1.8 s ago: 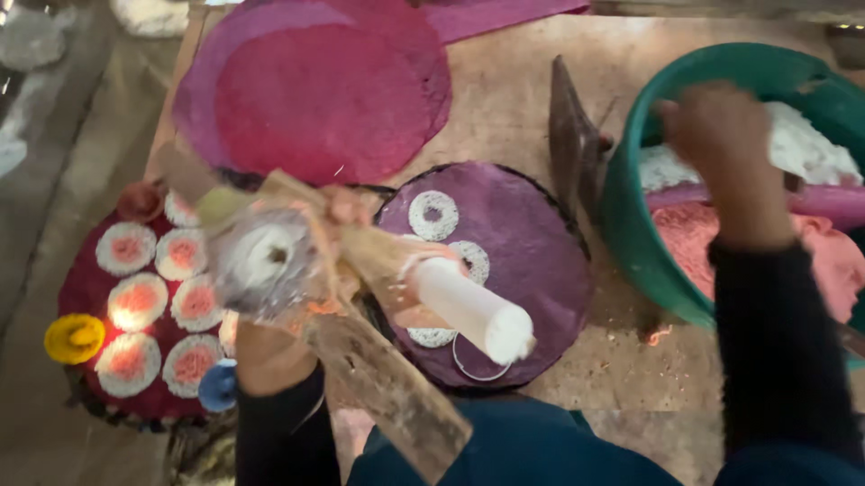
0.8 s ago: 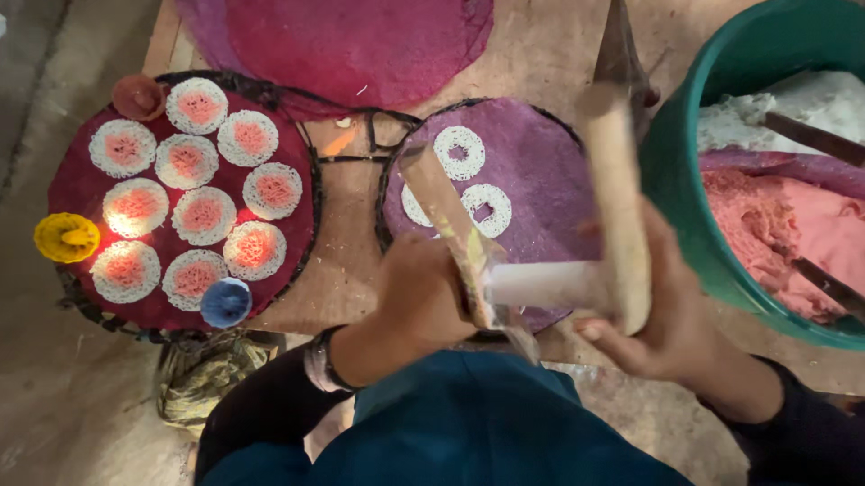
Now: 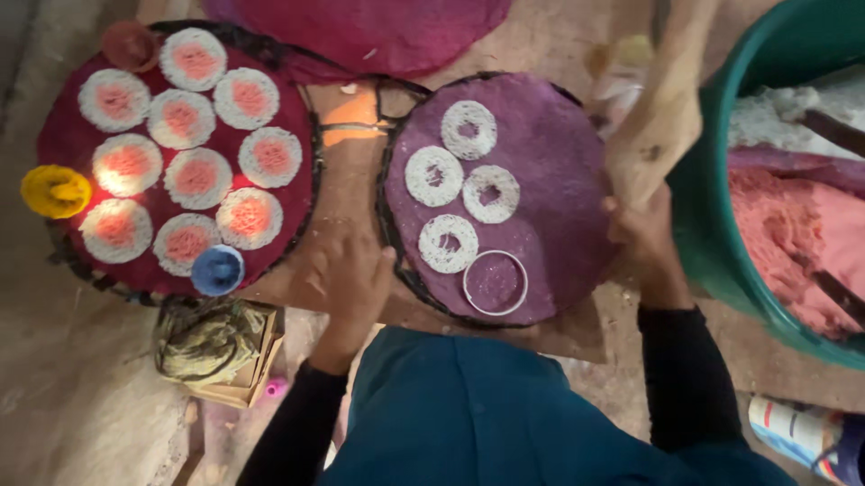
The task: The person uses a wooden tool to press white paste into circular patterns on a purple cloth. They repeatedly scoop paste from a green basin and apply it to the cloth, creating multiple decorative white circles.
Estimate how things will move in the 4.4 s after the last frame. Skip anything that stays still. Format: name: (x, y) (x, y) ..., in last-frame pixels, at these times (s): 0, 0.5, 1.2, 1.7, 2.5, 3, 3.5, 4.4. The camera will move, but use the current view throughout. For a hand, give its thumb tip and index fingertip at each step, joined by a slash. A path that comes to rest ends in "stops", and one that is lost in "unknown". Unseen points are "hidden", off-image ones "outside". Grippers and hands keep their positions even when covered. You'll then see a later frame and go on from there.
wooden press holder with brass barrel: (619, 97) (620, 164) (433, 239) (400, 255) (411, 248) (380, 261) (409, 200) (307, 212)
wooden-handled white plunger: (655, 135) (655, 203) (485, 212) (448, 233) (448, 226) (417, 238) (469, 192) (368, 185)
thin white ring mold: (495, 283) (495, 283) (495, 283) (495, 283) (495, 283) (495, 283) (495, 283) (413, 259)
left hand: (394, 249)/(362, 224) (345, 192)/(340, 180) (237, 152)/(312, 113) (272, 186)/(300, 179) (288, 185)/(300, 180) (257, 196)/(276, 191) (425, 239)/(413, 180) (395, 217)/(357, 186)
right hand: (613, 211)/(617, 185) (583, 255)/(591, 233) (574, 252)/(553, 261) (513, 235)/(516, 266) (497, 232)/(541, 261) (466, 244)/(514, 278) (521, 205)/(489, 243) (424, 263)/(418, 242)

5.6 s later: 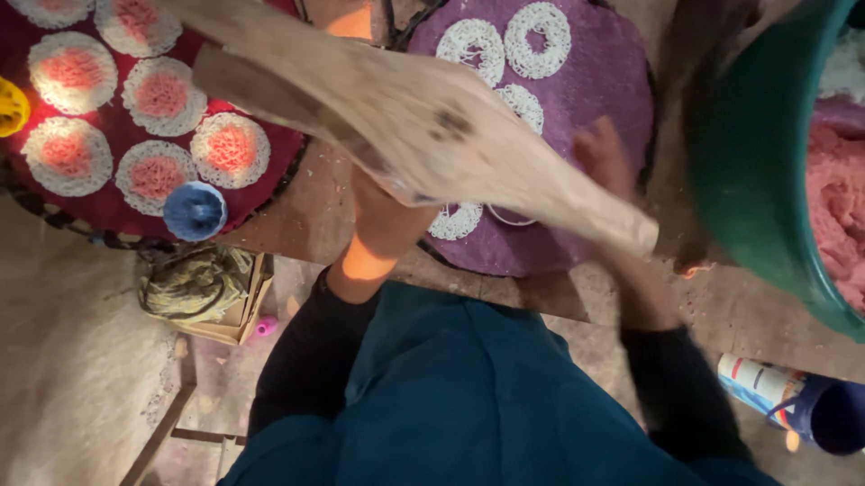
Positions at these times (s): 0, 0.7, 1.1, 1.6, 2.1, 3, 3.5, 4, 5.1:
wooden press holder with brass barrel: (358, 155) (523, 182) (506, 186) (529, 178) (476, 182) (283, 139) (309, 143) (309, 151) (299, 145)
wooden-handled white plunger: (432, 128) (584, 169) (556, 171) (582, 160) (538, 179) (376, 135) (388, 133) (377, 122) (367, 124)
thin white ring mold: (514, 198) (514, 198) (514, 198) (514, 198) (514, 198) (516, 172) (518, 170) (510, 187) (511, 187)
left hand: (452, 178)/(415, 126) (398, 57)/(447, 90) (390, 69)/(415, 98) (428, 71)/(438, 100) (381, 74)/(397, 102) (425, 163)/(405, 121) (431, 165)/(409, 128) (425, 160)/(395, 125) (410, 162)/(381, 123)
right hand: (541, 200)/(581, 113) (627, 188)/(619, 231) (597, 175)/(611, 227) (626, 170)/(667, 222) (581, 184)/(624, 239) (534, 177)/(532, 137) (543, 187)/(542, 160) (562, 213)/(568, 174) (532, 192)/(526, 159)

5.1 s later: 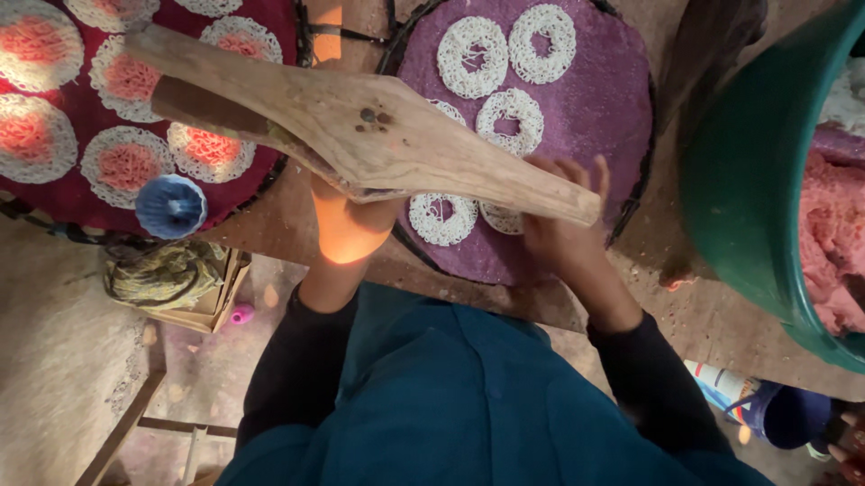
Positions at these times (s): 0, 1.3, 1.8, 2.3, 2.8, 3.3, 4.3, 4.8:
wooden press holder with brass barrel: (297, 151) (287, 166) (292, 162) (277, 173) (176, 236) (93, 227) (464, 353) (554, 271)
wooden-handled white plunger: (368, 132) (349, 138) (356, 137) (325, 135) (236, 177) (172, 158) (579, 403) outside
thin white ring mold: (511, 203) (508, 199) (520, 198) (606, 230) (522, 271) stops
round tray with purple cloth: (516, 135) (516, 135) (516, 135) (516, 135) (516, 135) (551, 155) (629, 180) (629, 180)
left hand: (410, 172)/(382, 132) (388, 178)/(365, 140) (402, 177)/(371, 136) (391, 170)/(347, 123) (307, 159)/(272, 135) (269, 158)/(232, 128) (619, 362)/(694, 310) (485, 299)/(490, 270)
right hand: (529, 204)/(525, 172) (538, 186)/(543, 160) (496, 238)/(547, 153) (555, 257)/(621, 192) (671, 167)/(670, 160) (669, 223)/(633, 205) outside (842, 391)/outside

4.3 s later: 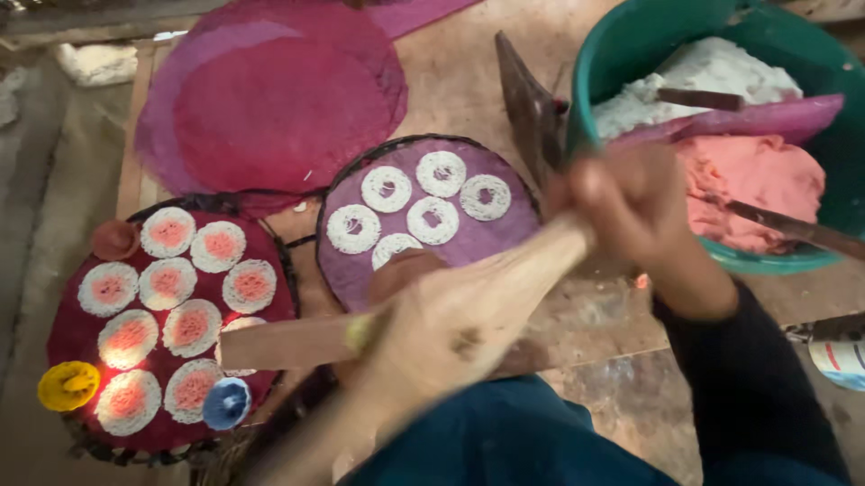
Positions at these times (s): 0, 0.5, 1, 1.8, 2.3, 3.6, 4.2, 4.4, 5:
wooden press holder with brass barrel: (378, 340) (467, 288) (438, 323) (384, 264) (429, 208) (390, 130) (424, 146) (364, 127) (438, 153)
wooden-handled white plunger: (453, 337) (598, 247) (547, 144) (348, 146) (374, 134) (322, 91) (302, 102) (279, 102) (333, 104)
short dark paste spatula: (700, 99) (700, 99) (700, 99) (699, 64) (716, 37) (474, 155) (484, 167) (543, 103) (500, 168)
left hand: (488, 310)/(497, 254) (429, 327)/(424, 307) (441, 278)/(426, 253) (358, 194)/(325, 139) (433, 159)/(391, 122) (429, 109)/(377, 95) (400, 100)/(367, 108) (380, 97)/(343, 107) (426, 108)/(400, 122)
right hand: (571, 150)/(547, 191) (538, 247)/(555, 233) outside/(537, 2) (683, 67)/(719, 72) (728, 47)/(725, 56) (552, 220)/(535, 168) (578, 214)/(522, 159) (648, 171)/(625, 132) (604, 205)/(555, 151)

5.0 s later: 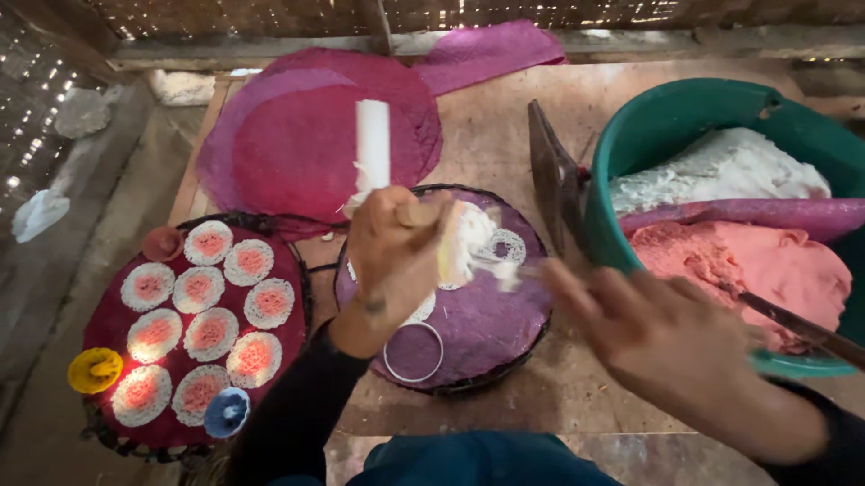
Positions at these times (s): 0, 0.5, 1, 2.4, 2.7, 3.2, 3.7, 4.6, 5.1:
wooden press holder with brass barrel: (457, 243) (435, 235) (309, 303) (408, 389) (435, 381) (406, 348) (409, 349) (393, 345) (420, 341)
wooden-handled white plunger: (374, 189) (378, 197) (402, 243) (502, 337) (460, 369) (441, 317) (438, 327) (427, 324) (452, 320)
short dark paste spatula: (506, 270) (508, 267) (755, 211) hidden hidden hidden hidden hidden hidden
left hand: (453, 203)/(428, 211) (474, 221)/(447, 215) (402, 272)/(384, 244) (437, 420)/(421, 392) (458, 427)/(447, 401) (256, 285)/(314, 259) (298, 297)/(317, 300) (298, 288)/(314, 299) (319, 292)/(342, 294)
right hand: (599, 319)/(557, 264) (552, 311)/(547, 286) (755, 219)/(787, 224) (484, 410)/(499, 307) (463, 446)/(465, 334) (537, 332)/(537, 376) (500, 324)/(508, 362) (474, 323)/(515, 358) (507, 324)/(549, 359)

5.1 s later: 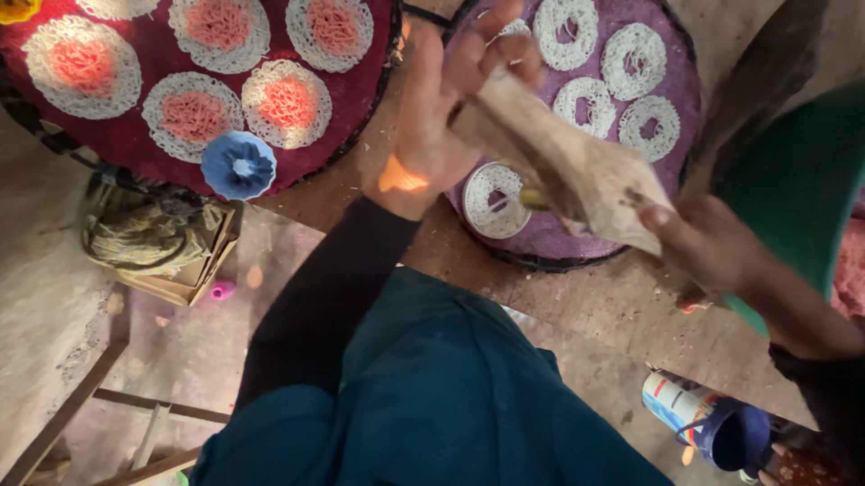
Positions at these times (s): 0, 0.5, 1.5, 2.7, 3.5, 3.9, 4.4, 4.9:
wooden press holder with brass barrel: (541, 186) (459, 127) (519, 231) (569, 204) (406, 144) (390, 194) (510, 199) outside
wooden-handled white plunger: (605, 182) (551, 109) (546, 174) outside outside (386, 14) (609, 3) outside
thin white ring mold: (497, 200) (511, 202) (602, 179) stops
left hand: (458, 49)/(491, 72) (554, 175)/(539, 114) (584, 187)/(586, 134) (574, 269)/(588, 241) outside (290, 83)/(334, 115) (512, 107)/(514, 18) outside
right hand: (645, 207)/(647, 257) (507, 228)/(562, 166) (808, 255)/(856, 176) outside outside outside outside outside

